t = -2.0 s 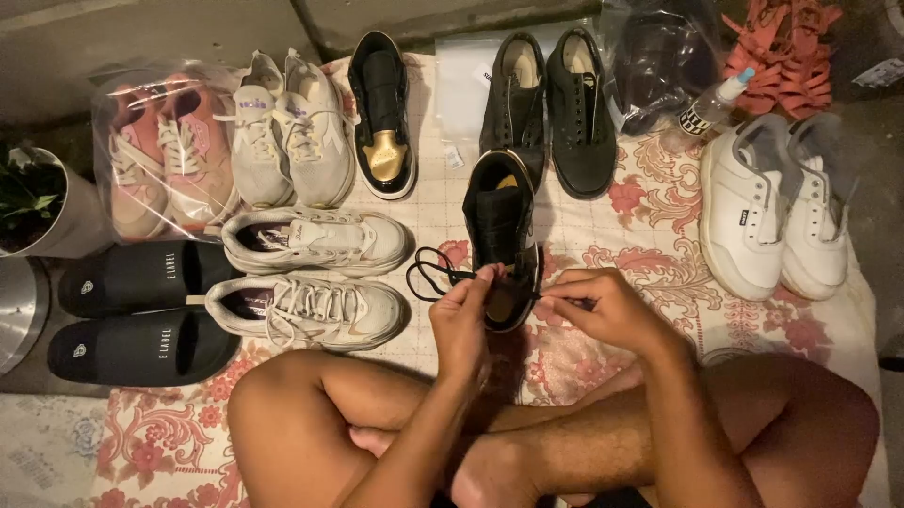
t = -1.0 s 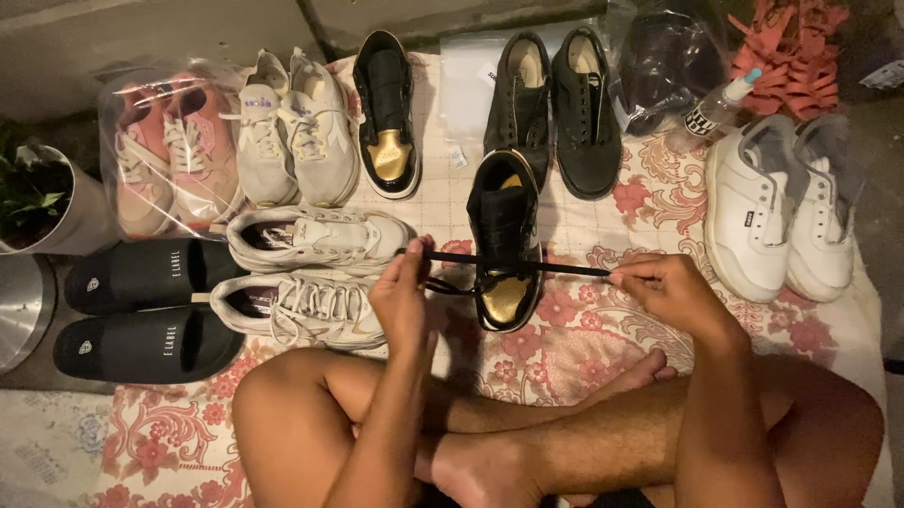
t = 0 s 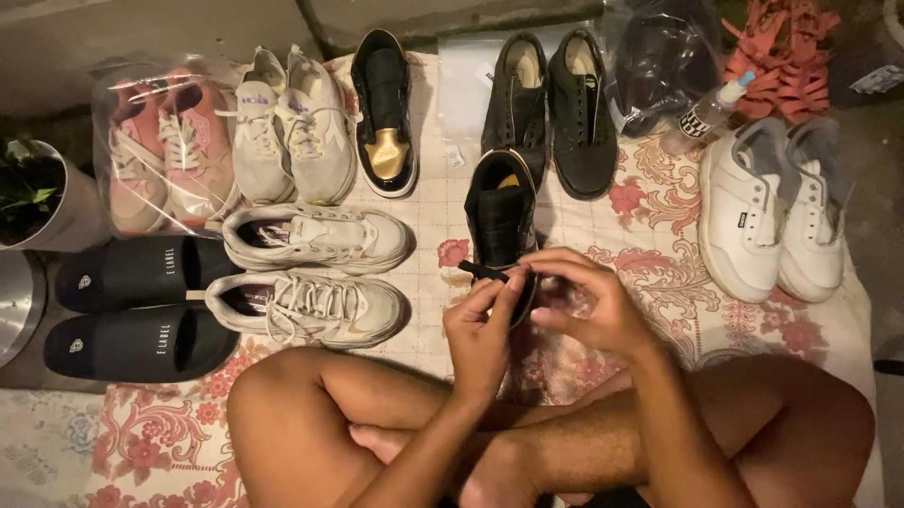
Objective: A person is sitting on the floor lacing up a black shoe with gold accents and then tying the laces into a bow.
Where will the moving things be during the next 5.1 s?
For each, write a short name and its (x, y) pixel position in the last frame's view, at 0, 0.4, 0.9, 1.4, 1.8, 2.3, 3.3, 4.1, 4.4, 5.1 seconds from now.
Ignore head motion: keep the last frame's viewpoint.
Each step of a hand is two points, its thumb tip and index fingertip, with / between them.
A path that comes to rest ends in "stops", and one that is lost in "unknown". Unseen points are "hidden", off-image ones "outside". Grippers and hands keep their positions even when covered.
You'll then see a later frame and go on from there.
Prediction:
black shoelace: (494, 274) (510, 277) (526, 281) (541, 293) (576, 304) (596, 309) (603, 303) (617, 297) (602, 295) (612, 298)
left hand: (523, 281)/(526, 278) (548, 285)/(550, 275) (563, 289)/(568, 286) (561, 293)/(568, 304) (558, 293)/(572, 289) (537, 283)/(552, 279) (496, 274)/(510, 270) (496, 276)/(502, 271) (497, 277)/(502, 273) (500, 270)/(508, 267)
right hand: (529, 318)/(522, 269) (541, 312)/(549, 314) (572, 311)/(564, 319) (597, 324)/(590, 332) (626, 336)/(609, 329) (664, 345)/(660, 360) (695, 337)/(686, 340) (526, 291)/(526, 279) (510, 298)/(515, 273) (525, 274)/(523, 278)

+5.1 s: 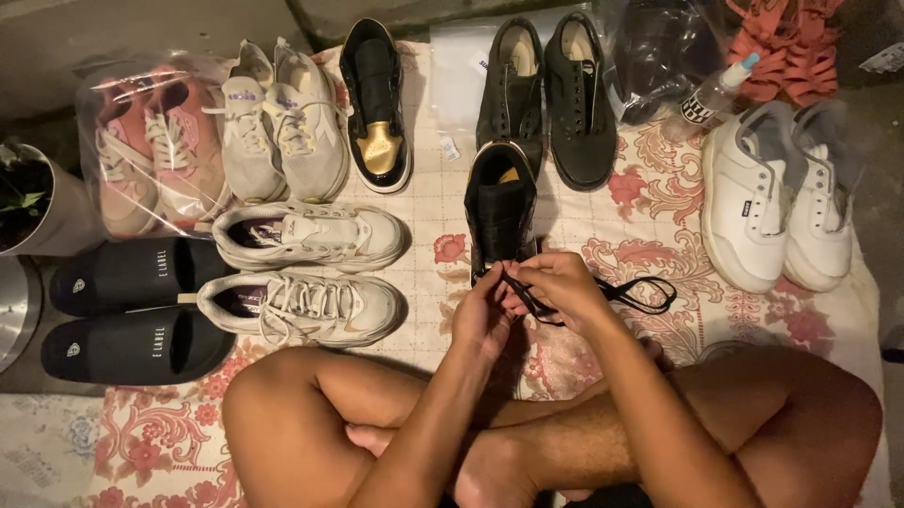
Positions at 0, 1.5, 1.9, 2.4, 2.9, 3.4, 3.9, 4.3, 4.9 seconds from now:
left hand: (497, 265)/(505, 262) (489, 269)/(498, 274) (516, 299)/(463, 255) (504, 279)/(468, 237) (505, 279)/(467, 236) (505, 269)/(474, 236) (504, 276)/(475, 237) (531, 282)/(474, 251) (518, 280)/(484, 255)
right hand: (522, 269)/(520, 273) (510, 275)/(498, 279) (509, 278)/(501, 273) (499, 279)/(498, 284) (507, 281)/(510, 290) (497, 285)/(504, 294) (510, 291)/(514, 305) (521, 266)/(516, 272) (509, 280)/(506, 282)

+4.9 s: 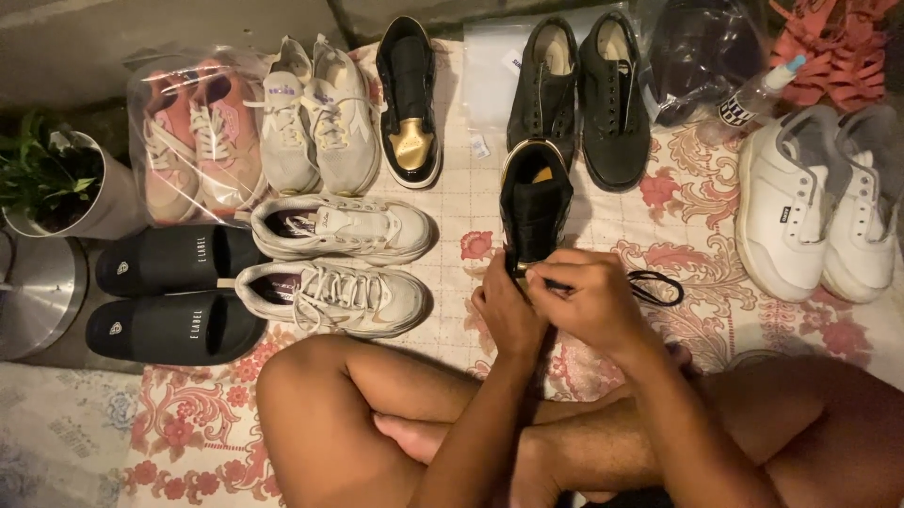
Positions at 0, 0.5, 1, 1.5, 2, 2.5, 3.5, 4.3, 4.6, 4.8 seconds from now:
black shoelace: (638, 285) (649, 279) (652, 279) (648, 277) (654, 280) (630, 284) (616, 289) stops
left hand: (538, 278)/(504, 252) (555, 281)/(500, 249) (551, 277)/(492, 252) (539, 277)/(488, 258) (532, 281)/(487, 256) (543, 277)/(487, 259) (536, 281)/(499, 277) (527, 292)/(520, 305) (536, 300)/(526, 310) (539, 305)/(525, 319)
right hand: (531, 276)/(528, 278) (547, 270)/(541, 272) (552, 267)/(545, 269) (542, 272)/(535, 279) (550, 290)/(549, 298) (555, 327)/(567, 342) (527, 341)/(540, 353) (546, 296)/(551, 293) (531, 285)/(540, 289) (521, 287)/(537, 287)

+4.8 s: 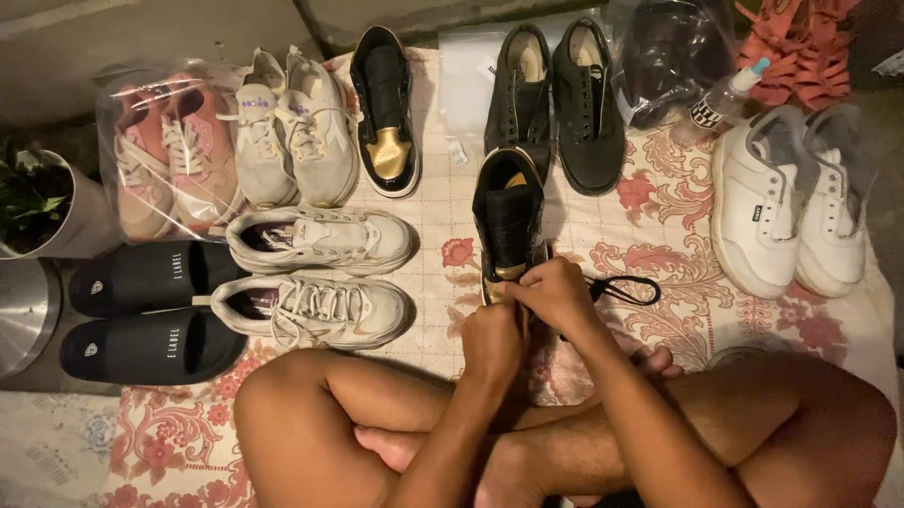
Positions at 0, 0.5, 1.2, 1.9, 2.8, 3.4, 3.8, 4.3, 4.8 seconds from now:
black shoelace: (602, 288) (607, 285) (604, 286) (566, 325) (606, 286) stops
left hand: (522, 307)/(510, 321) (526, 302)/(475, 256) (527, 293)/(476, 251) (527, 318)/(476, 254) (497, 276)/(501, 269) (503, 276)/(505, 265) (501, 272)/(502, 267) (499, 276)/(494, 274) (502, 280)/(505, 262)
right hand: (504, 290)/(520, 289) (520, 276)/(531, 291) (527, 274)/(538, 289) (528, 285)/(525, 295) (522, 282)/(515, 269) (518, 284)/(517, 273) (518, 276)/(521, 273) (521, 286)/(521, 280) (525, 281)/(522, 274)

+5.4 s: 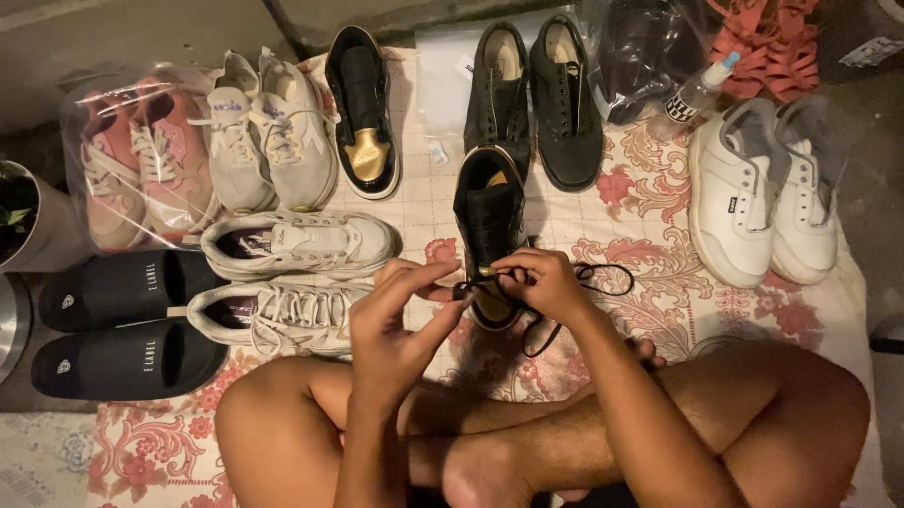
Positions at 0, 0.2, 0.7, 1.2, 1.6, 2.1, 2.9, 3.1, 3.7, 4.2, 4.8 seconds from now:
black shoelace: (534, 313) (480, 282) (457, 317) (466, 297) (481, 278) (492, 274) (491, 276) (488, 275) (494, 277) (487, 273) (449, 283)
left hand: (470, 300)/(457, 269) (444, 324)/(423, 280) (379, 449)/(433, 420) (422, 359)/(421, 314) (447, 290)/(463, 266) (502, 292)/(492, 274) (453, 280)/(466, 272) (430, 263)/(441, 252) (484, 266)/(467, 247) (487, 282)/(471, 279) (492, 327)/(493, 328)
right hand: (503, 276)/(495, 267) (503, 283)/(494, 269) (506, 283)/(496, 279) (506, 284)/(496, 281) (506, 283)/(496, 279) (505, 276)/(494, 266) (508, 284)/(516, 274) (508, 285)/(513, 275) (507, 289)/(518, 278) (514, 333)/(526, 321) (490, 294)/(501, 298)

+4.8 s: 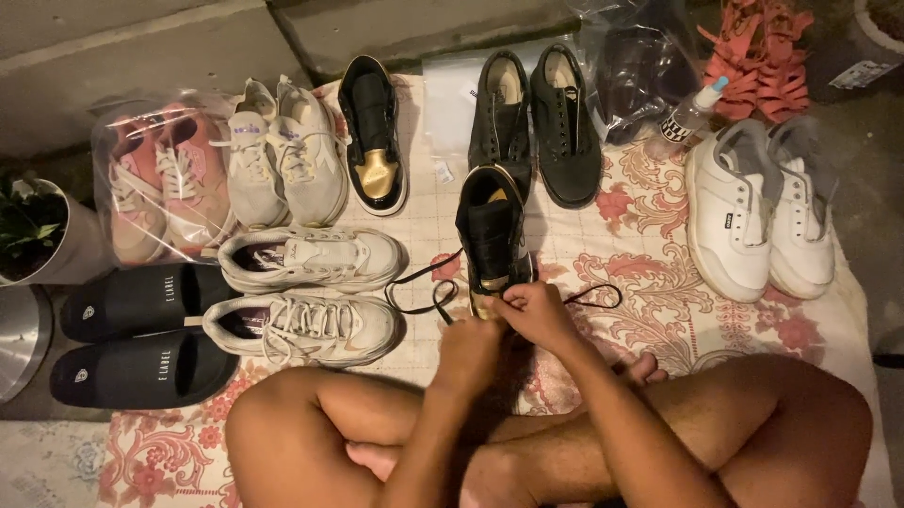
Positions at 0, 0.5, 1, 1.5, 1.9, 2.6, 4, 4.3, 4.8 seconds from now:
black shoelace: (452, 295) (492, 294) stops
left hand: (494, 339)/(495, 340) (484, 297)/(478, 312) (493, 297)/(489, 303) (493, 301)/(492, 303) (490, 296)/(491, 300) (509, 321)/(498, 320) (504, 330)/(505, 337) (480, 303)/(496, 308) (494, 294)/(500, 301)
right hand: (492, 306)/(503, 310) (502, 291)/(501, 308) (506, 299)/(502, 303) (505, 299)/(507, 312) (505, 300)/(500, 308) (507, 305)/(496, 297) (506, 307)/(502, 300) (499, 303)/(497, 297) (506, 306)/(503, 295)

